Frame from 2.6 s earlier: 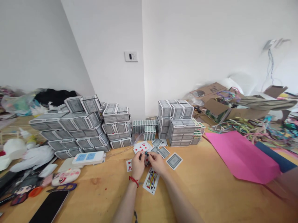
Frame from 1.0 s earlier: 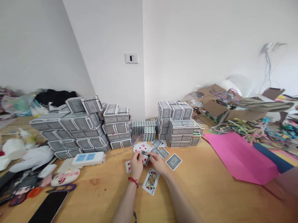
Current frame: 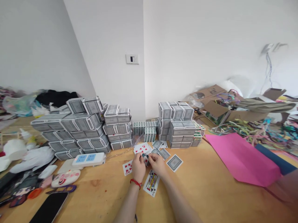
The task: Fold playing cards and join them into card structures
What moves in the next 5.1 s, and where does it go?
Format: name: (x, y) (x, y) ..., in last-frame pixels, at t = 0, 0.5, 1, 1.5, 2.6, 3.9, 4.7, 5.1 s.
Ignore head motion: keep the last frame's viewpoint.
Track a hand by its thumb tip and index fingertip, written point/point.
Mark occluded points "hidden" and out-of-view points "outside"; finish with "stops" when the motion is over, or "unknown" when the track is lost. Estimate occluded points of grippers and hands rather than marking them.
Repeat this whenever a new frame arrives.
folded red-heart playing card piece: (145, 159) (147, 159) (147, 161) (148, 159) (147, 160) (149, 159) stops
right hand: (148, 156)/(147, 160) (151, 156)/(148, 157) (150, 156)/(151, 161) (151, 155)/(151, 156) (150, 155)/(151, 157) (152, 155)/(152, 158) (155, 151)/(152, 150) (153, 153)/(152, 152)

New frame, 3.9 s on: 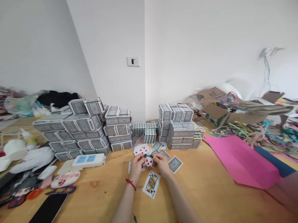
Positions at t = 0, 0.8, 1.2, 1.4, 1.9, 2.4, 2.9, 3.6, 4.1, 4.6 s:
right hand: (152, 156)/(152, 160) (155, 153)/(152, 151) (153, 155)/(152, 154) (152, 155)/(152, 155) (151, 157)/(150, 157) (151, 156)/(149, 157) (153, 154)/(151, 155) (150, 157)/(151, 159) (152, 155)/(153, 159) (150, 157)/(150, 159)

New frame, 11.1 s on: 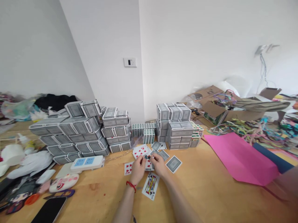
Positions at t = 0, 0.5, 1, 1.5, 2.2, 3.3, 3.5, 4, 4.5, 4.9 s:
left hand: (146, 159)/(145, 164) (145, 158)/(146, 159) (146, 159)/(148, 157) (147, 161)/(148, 162) (146, 161)/(146, 163) (143, 157)/(142, 163) (144, 158)/(144, 162) (145, 158)/(145, 161) (142, 158)/(144, 154) (145, 159)/(147, 156)

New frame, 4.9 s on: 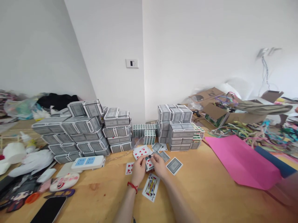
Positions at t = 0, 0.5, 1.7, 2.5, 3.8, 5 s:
left hand: (146, 160)/(148, 157) (147, 160)/(148, 164) (146, 160)/(147, 160) (146, 161)/(147, 158) (142, 159)/(144, 155) (143, 158)/(143, 155)

